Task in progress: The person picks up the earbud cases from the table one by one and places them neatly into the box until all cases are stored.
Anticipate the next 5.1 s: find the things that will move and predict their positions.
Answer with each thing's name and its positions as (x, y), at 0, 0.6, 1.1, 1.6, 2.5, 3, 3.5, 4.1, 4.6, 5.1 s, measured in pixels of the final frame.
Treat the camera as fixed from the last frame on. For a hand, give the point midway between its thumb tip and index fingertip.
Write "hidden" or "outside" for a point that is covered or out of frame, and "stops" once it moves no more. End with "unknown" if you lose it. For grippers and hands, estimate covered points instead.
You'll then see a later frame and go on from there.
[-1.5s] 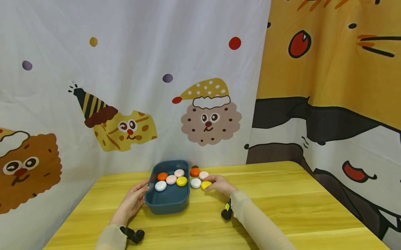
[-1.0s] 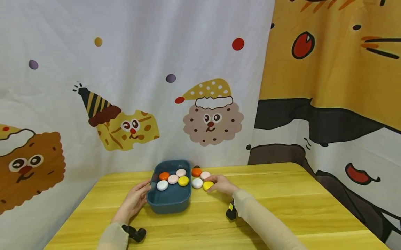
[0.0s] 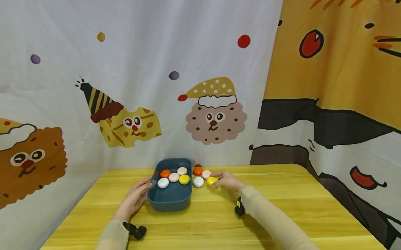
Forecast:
yellow earbud case: (212, 181) (216, 173) (216, 165) (216, 163) (207, 161) (202, 163) (196, 163) (186, 165) (178, 168) (171, 171)
right hand: (211, 182) (214, 174) (215, 167) (214, 164) (205, 162) (200, 164) (194, 164) (184, 165) (175, 169) (168, 173)

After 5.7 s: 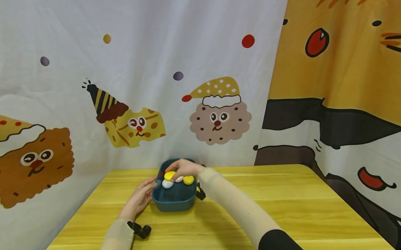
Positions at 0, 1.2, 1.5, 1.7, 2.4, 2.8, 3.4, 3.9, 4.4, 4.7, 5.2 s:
yellow earbud case: (170, 176) (166, 179) (166, 180) (164, 186) (166, 195) stops
right hand: (167, 177) (163, 181) (163, 182) (162, 180) (169, 173) (187, 164) (207, 163) (209, 171) (210, 176) (210, 177) (212, 174)

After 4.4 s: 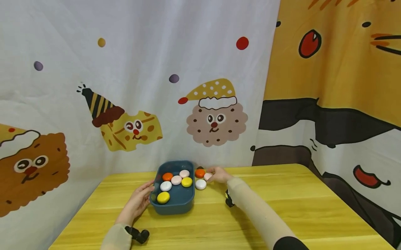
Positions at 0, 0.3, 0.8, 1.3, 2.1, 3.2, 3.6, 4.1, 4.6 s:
pink earbud case: (209, 176) (208, 176) (211, 174) (213, 171) (215, 167) (210, 162) (208, 160) (203, 160) (198, 161)
right hand: (208, 178) (208, 178) (210, 176) (212, 173) (214, 168) (209, 162) (206, 162) (203, 162) (196, 163)

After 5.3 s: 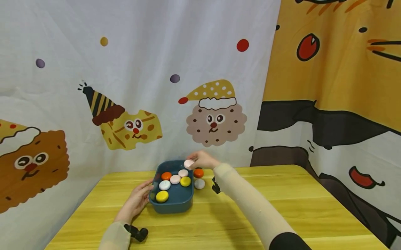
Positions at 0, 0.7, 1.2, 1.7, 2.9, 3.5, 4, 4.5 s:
pink earbud case: (189, 163) (183, 168) (179, 173) (175, 176) (177, 187) stops
right hand: (187, 165) (181, 170) (177, 174) (173, 178) (175, 175) (197, 172) (199, 182) (198, 185)

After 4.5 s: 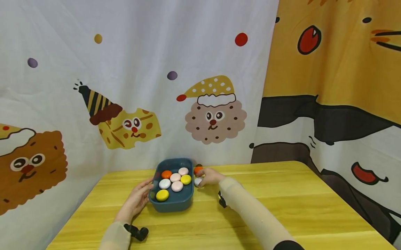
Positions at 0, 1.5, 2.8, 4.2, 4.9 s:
white earbud case: (199, 182) (207, 169) (210, 161) (210, 157) (196, 165)
right hand: (198, 183) (206, 170) (210, 162) (210, 158) (195, 166)

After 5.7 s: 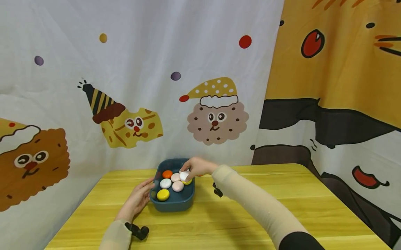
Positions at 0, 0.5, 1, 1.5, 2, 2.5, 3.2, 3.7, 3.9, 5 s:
white earbud case: (185, 176) (180, 182) (177, 188) (177, 197) stops
right hand: (183, 178) (179, 184) (176, 189) (173, 191) (182, 175) (197, 164) (198, 168) (200, 170) (199, 171) (199, 173)

